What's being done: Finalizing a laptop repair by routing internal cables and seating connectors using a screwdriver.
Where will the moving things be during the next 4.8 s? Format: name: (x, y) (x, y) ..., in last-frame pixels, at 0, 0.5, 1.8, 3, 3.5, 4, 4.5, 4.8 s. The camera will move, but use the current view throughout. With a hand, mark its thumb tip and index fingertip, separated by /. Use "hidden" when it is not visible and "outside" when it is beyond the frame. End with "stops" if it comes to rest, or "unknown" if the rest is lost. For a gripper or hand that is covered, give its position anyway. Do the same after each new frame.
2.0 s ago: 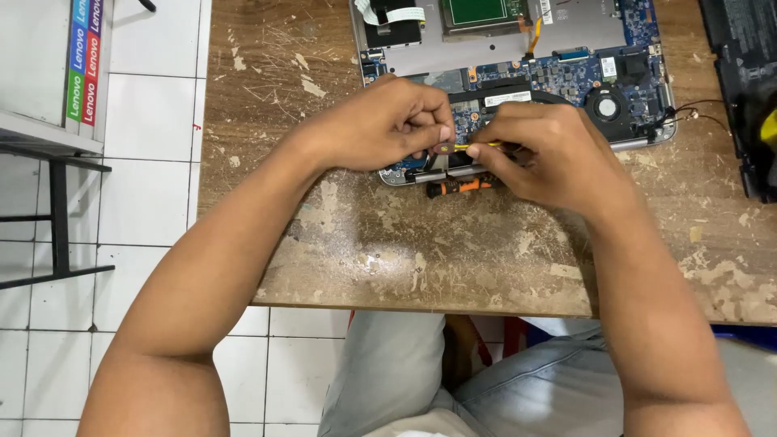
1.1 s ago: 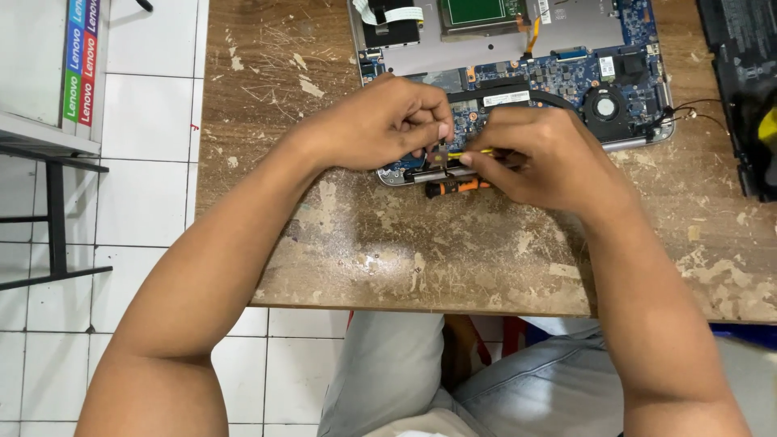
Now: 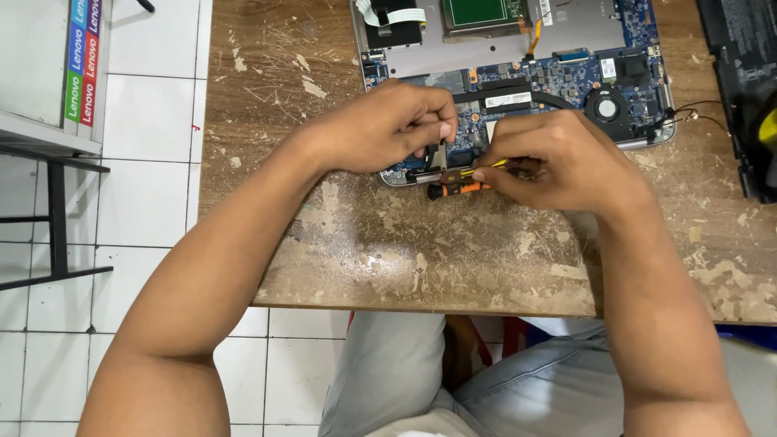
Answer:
small yellow-handled brush tool: (476, 170) (470, 155) (466, 147) (468, 155) (468, 155) (470, 165) (474, 170) (471, 161)
right hand: (478, 173)/(486, 176) (469, 160)/(478, 157) (470, 149)/(475, 148) (467, 162)/(471, 159) (467, 160)/(472, 161) (469, 170)/(474, 170) (474, 174)/(484, 177) (469, 172)/(475, 172)

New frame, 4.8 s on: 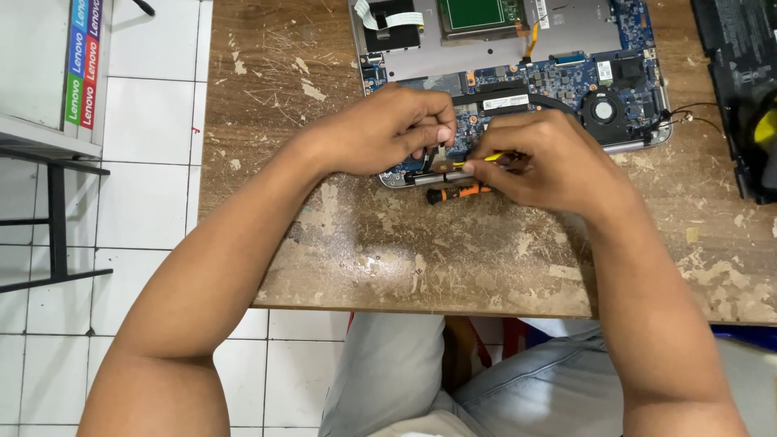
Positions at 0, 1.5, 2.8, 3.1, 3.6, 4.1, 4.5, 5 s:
right hand: (467, 174)/(473, 173) (474, 184)/(486, 189) (466, 170)/(476, 173) (464, 167)/(475, 167) (467, 151)/(475, 152) (466, 179)/(477, 185) (467, 173)/(484, 176) (465, 174)/(482, 176)

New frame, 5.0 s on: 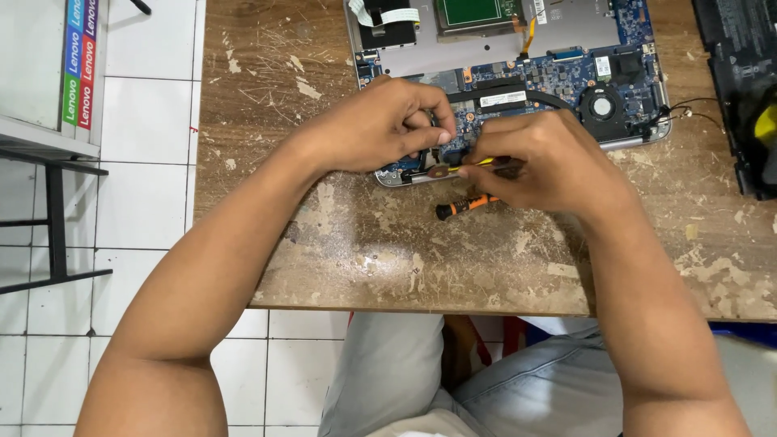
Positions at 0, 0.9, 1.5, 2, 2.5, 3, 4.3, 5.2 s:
small yellow-handled brush tool: (464, 166) (488, 124) (482, 125) (472, 157) (479, 154) (473, 145) (478, 132) (463, 157)
left hand: (446, 141)/(454, 140) (437, 121)/(455, 133) (442, 161)/(458, 131) (437, 181)/(467, 120) (434, 185)/(465, 119) (436, 182)/(463, 118) (439, 182)/(456, 131) (449, 153)/(447, 157)
right hand: (463, 172)/(480, 175) (484, 124)/(499, 130) (480, 130)/(490, 129) (469, 159)/(481, 162) (478, 155)/(493, 159) (472, 145)/(496, 151) (475, 135)/(492, 140) (464, 158)/(483, 164)

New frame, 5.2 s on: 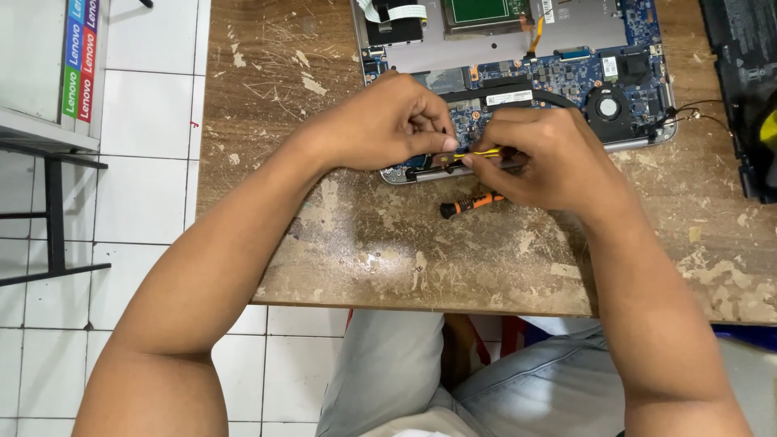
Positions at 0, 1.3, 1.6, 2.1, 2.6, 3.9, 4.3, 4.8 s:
small yellow-handled brush tool: (469, 155) (471, 166) (474, 170) (480, 184) (477, 173) (467, 163) stops
black display cable with silver connector: (438, 158) (440, 155) (441, 155) (443, 155) (442, 155) (437, 143) stops
left hand: (454, 150)/(453, 155) (458, 142)/(441, 156) (457, 143)/(443, 155) (454, 138)/(439, 154) (455, 144)/(450, 150) (446, 153)/(462, 143) stops
right hand: (470, 156)/(489, 162) (474, 168)/(489, 173) (474, 171)/(492, 177) (480, 189)/(491, 192) (480, 176)/(496, 181) (470, 164)/(484, 172) (472, 162)/(485, 167) (474, 161)/(485, 166)

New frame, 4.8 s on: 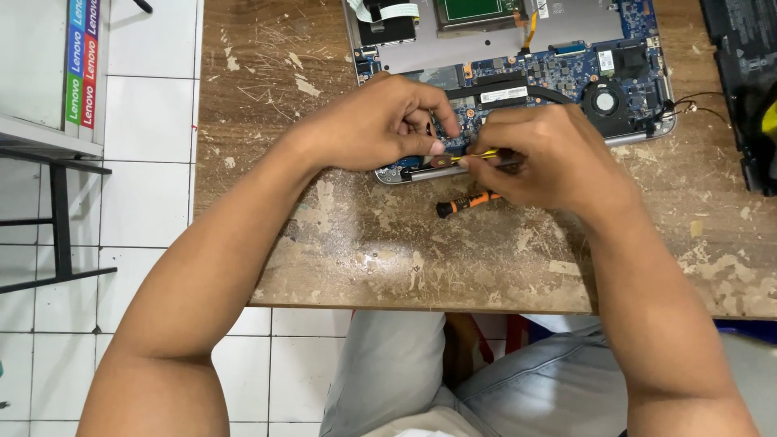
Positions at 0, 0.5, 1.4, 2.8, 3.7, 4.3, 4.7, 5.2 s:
small yellow-handled brush tool: (465, 158) (461, 161) (457, 164) (443, 168) (442, 155) (441, 163) (460, 172) (464, 168)
black display cable with silver connector: (432, 141) (433, 146) (421, 163) (412, 171) (416, 170) (415, 175) (416, 172) (429, 165)
left hand: (438, 153)/(455, 142) (431, 153)/(459, 135) (428, 179)/(457, 128) (412, 172)/(444, 149) (412, 169)/(451, 137) (417, 178)/(459, 130) (418, 187)/(452, 144) (430, 168)/(438, 160)
right hand: (468, 159)/(480, 164) (461, 164)/(473, 167) (453, 170)/(469, 176) (442, 179)/(450, 182) (445, 157)/(450, 159) (441, 160)/(444, 170) (459, 177)/(464, 179) (463, 178)/(464, 173)

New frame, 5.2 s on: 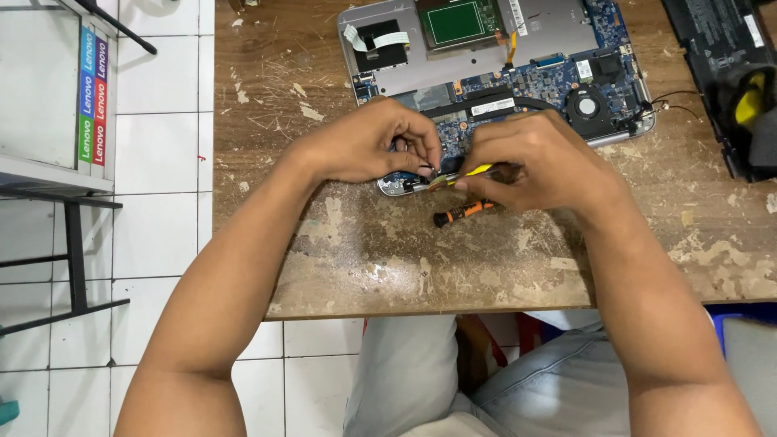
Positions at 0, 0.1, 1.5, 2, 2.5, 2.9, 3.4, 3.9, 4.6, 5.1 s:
small yellow-handled brush tool: (461, 176) (458, 182) (471, 171) (472, 180) (470, 181) (463, 163) (460, 166) (469, 173) (453, 163) (456, 151)
black display cable with silver connector: (429, 175) (429, 175) (426, 191) (421, 196) (430, 189) (435, 175) (436, 177) (433, 170) (437, 176) (437, 169)
left hand: (430, 178)/(437, 170) (430, 178)/(436, 172) (420, 199)/(428, 190) (410, 199)/(431, 199) (423, 202)/(428, 182) (436, 199)/(432, 150) (434, 195)/(432, 150) (434, 193)/(427, 148) stops
right hand: (461, 185)/(462, 180) (459, 194)/(462, 190) (471, 174)/(482, 174) (475, 183)/(480, 188) (472, 184)/(476, 188) (464, 170)/(466, 165) (457, 173)/(486, 175) (467, 180)/(496, 181) (453, 165)/(471, 168) (454, 155)/(479, 159)

